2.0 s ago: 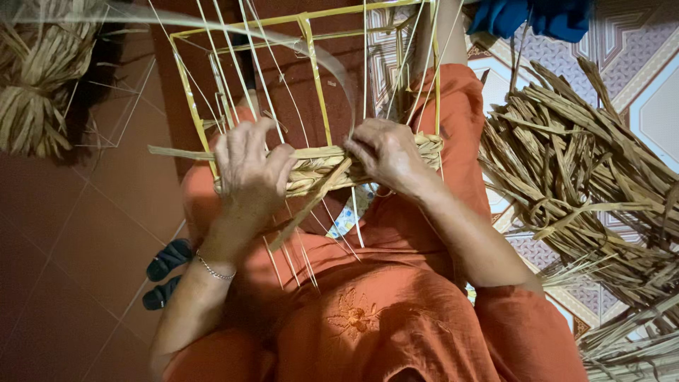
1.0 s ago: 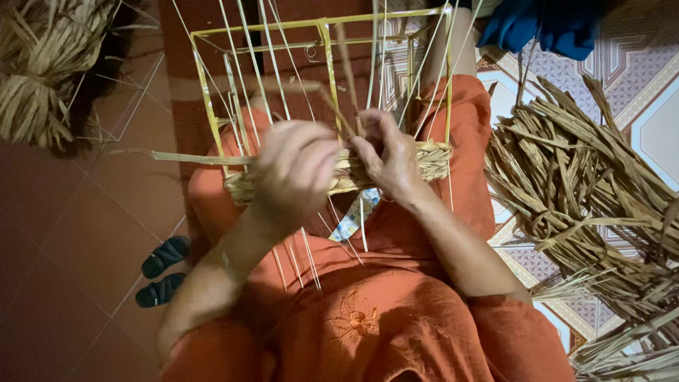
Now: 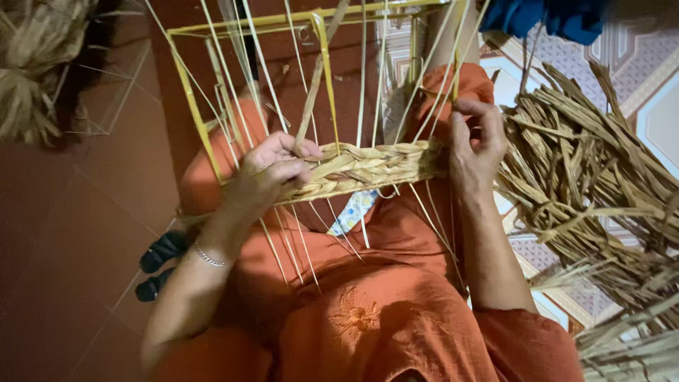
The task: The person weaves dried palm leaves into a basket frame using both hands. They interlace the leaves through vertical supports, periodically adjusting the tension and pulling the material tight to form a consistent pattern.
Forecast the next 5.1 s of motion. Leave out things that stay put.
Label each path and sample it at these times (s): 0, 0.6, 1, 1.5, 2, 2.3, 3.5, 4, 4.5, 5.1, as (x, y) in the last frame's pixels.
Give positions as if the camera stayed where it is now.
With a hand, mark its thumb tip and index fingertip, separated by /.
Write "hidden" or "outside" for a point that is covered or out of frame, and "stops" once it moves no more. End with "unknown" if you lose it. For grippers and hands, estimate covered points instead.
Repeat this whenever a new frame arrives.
long dried palm leaf strip: hidden hidden hidden hidden hidden (502, 167) (175, 167) (230, 179) (151, 190) (268, 69)
left hand: (303, 164)/(307, 158) (308, 187)/(305, 204) (205, 153)/(198, 143) (314, 149)/(310, 151) (349, 134)/(346, 144) (346, 127)/(348, 116) (271, 144)/(271, 147) (335, 146)/(334, 145) (277, 173)/(271, 165) (321, 124)/(308, 125)
right hand: (453, 117)/(456, 106) (452, 104)/(449, 112) (483, 108)/(480, 98) (522, 157)/(528, 151) (526, 147)/(528, 149) (476, 155)/(483, 151) (324, 179)/(320, 162) (344, 155)/(338, 145) (332, 146)/(318, 134) (335, 147)/(336, 142)

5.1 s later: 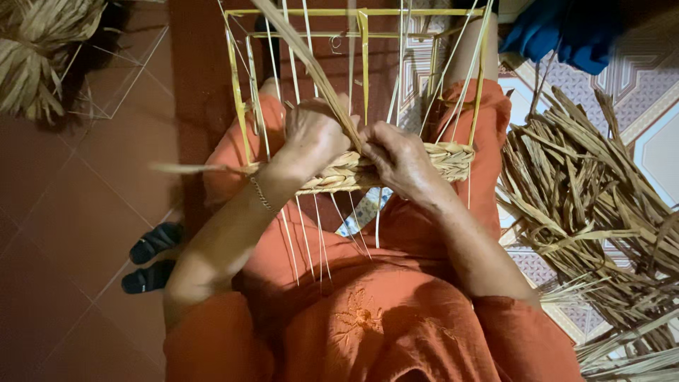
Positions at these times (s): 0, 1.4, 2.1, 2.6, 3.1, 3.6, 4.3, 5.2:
long dried palm leaf strip: (308, 64) (198, 170) (207, 145) (218, 179) (169, 151) (268, 184) (158, 100) (264, 186)
left hand: (350, 124)/(336, 124) (287, 169)/(289, 157) (326, 103)/(318, 102) (268, 158)/(308, 159) (284, 162)/(282, 155) (248, 175)/(241, 172) (308, 132)/(300, 130) (268, 162)/(257, 158)
right hand: (365, 149)/(366, 144) (341, 157)/(330, 136) (342, 143)/(345, 142) (334, 149)/(339, 150) (326, 138)/(338, 147) (322, 132)/(332, 117) (326, 145)/(328, 140) (316, 137)/(326, 145)

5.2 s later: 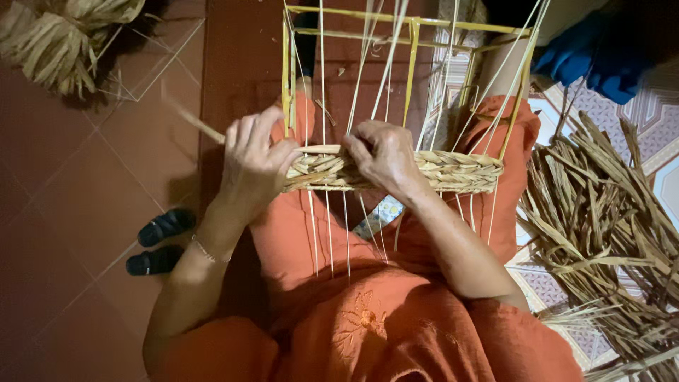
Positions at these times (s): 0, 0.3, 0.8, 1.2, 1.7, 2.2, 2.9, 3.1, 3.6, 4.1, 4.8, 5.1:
yellow wire basket frame with woven band: (401, 109) (400, 108) (397, 106) (399, 108) (405, 104) (408, 108) (393, 107) (383, 106) (399, 90) (399, 87) (392, 78) (392, 81)
long dried palm leaf strip: (292, 178) (295, 178) (272, 164) (270, 87) (260, 116) (192, 135) (262, 148) (259, 162) (271, 170) (278, 180) (184, 174) (215, 134)
left hand: (300, 155)/(290, 150) (276, 157)/(262, 146) (275, 166)/(269, 162) (311, 144)/(313, 141) (278, 126)/(309, 134) (313, 162)/(295, 121) (283, 148)/(282, 152) (287, 159)/(284, 161) (292, 159)/(294, 152) (296, 175)/(297, 169) (258, 170)/(255, 161) (318, 137)/(310, 130)
right hand: (346, 137)/(355, 146) (345, 130)/(355, 135) (330, 159)/(328, 147) (339, 143)/(344, 138) (337, 139)/(336, 134) (326, 145)/(340, 156) (486, 158)/(500, 150) (484, 148)/(496, 137) (499, 115)/(511, 104) (339, 137)/(344, 134) (327, 156)/(324, 147) (332, 151)/(333, 145)

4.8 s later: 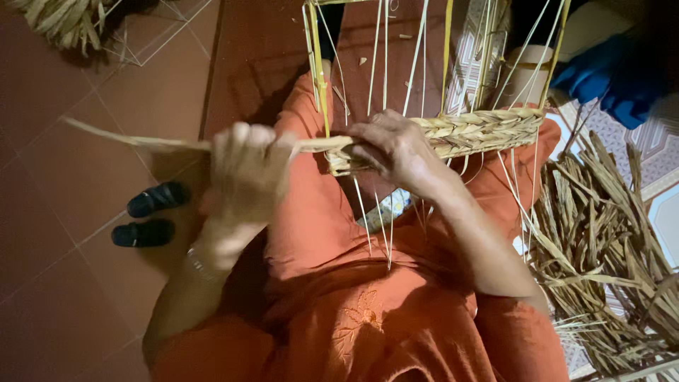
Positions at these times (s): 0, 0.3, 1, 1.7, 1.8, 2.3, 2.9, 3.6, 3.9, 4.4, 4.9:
yellow wire basket frame with woven band: (435, 74) (431, 78) (440, 74) (436, 75) (433, 73) (438, 89) (438, 77) (479, 85) (480, 105) (427, 89) (469, 102)
long dried palm leaf strip: (207, 145) (240, 110) (308, 145) (301, 152) (304, 154) (315, 181) (297, 156) stops
left hand: (291, 147)/(287, 139) (348, 125)/(341, 118) (327, 150)/(314, 115) (316, 178)/(307, 175) (299, 169)/(290, 169) (324, 126)/(324, 111) (298, 128)/(302, 104) (307, 144)/(307, 151) (336, 147)/(333, 151) (379, 152)/(377, 151) (449, 188)/(450, 181)
right hand: (355, 145)/(354, 136) (361, 140)/(363, 134) (356, 144)/(360, 142) (338, 135)/(334, 124) (342, 158)/(337, 137) (345, 125)/(350, 120) (374, 130)/(366, 123) (563, 179)/(566, 179) (567, 197)/(575, 190) outside outside

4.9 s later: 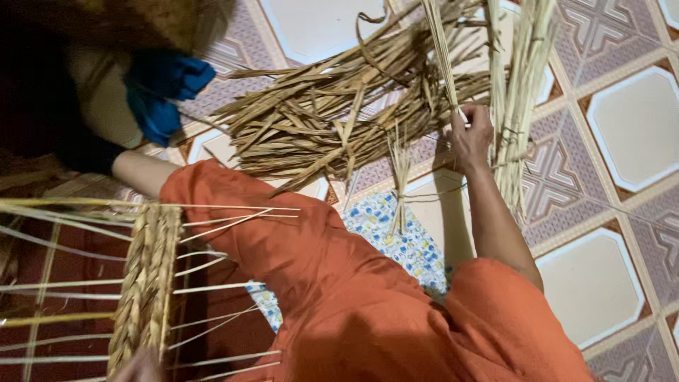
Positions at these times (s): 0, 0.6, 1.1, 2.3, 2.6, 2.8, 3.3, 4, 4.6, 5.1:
yellow wire basket frame with woven band: (80, 297) (32, 354) (32, 354) (32, 354) (32, 354) (32, 354) (32, 354) outside (44, 359) (38, 357)
small bundle of thin pale sticks: (441, 53) (245, 184) (236, 199) (270, 166) (322, 102) (286, 119) (179, 310) stops
single thin pale stick: hidden hidden (163, 211) (88, 260) (86, 272) (110, 265) (182, 274) outside outside outside
left hand: (189, 295)/(185, 289) (157, 200)/(153, 175) (134, 212)/(102, 192) outside outside outside (110, 308)/(102, 293) outside outside outside
right hand: (456, 111)/(464, 111) (360, 183)/(361, 175) (353, 191)/(358, 180) (365, 167)/(367, 161) (395, 133)/(396, 129) (358, 151)/(350, 142) (245, 267)/(235, 267) outside outside outside

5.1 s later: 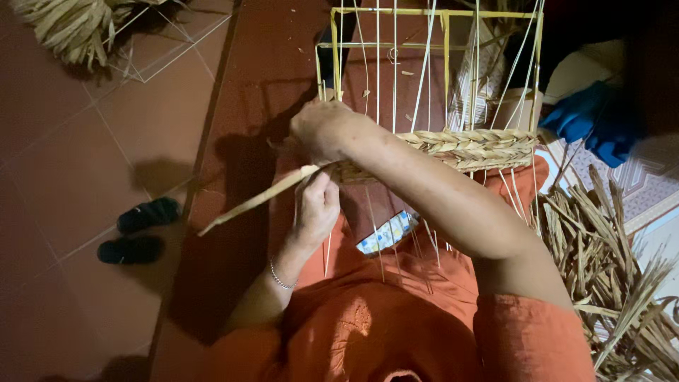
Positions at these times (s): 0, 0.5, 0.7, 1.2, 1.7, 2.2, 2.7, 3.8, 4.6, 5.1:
yellow wire basket frame with woven band: (437, 98) (439, 98) (444, 99) (432, 97) (437, 107) (440, 115) (429, 131) (431, 118) (424, 120) (421, 115)
long dried palm leaf strip: (265, 194) (253, 182) (276, 142) (292, 71) (304, 109) (299, 131) (285, 155) (309, 116) (314, 94) (327, 102)
single thin pale stick: (330, 218) (322, 202) (333, 180) (334, 159) (340, 165) (332, 188) (328, 191) (330, 186) (325, 186) (323, 185)
left hand: (330, 180)/(331, 182) (336, 152)/(333, 138) (332, 140)/(330, 125) (332, 143)/(327, 121) (351, 145)/(354, 142) (347, 155)/(351, 155) (333, 174)/(335, 177) (339, 158)/(334, 153) (341, 171)/(339, 158) (346, 161)/(344, 157)
right hand: (318, 157)/(318, 146) (353, 120)/(354, 124) (361, 126)/(360, 121) (357, 130)/(355, 128) (367, 124)/(368, 108) (383, 150)/(377, 134) (368, 185)/(357, 173) (351, 175)/(365, 170) (356, 179)/(352, 142) (357, 139)/(366, 120)

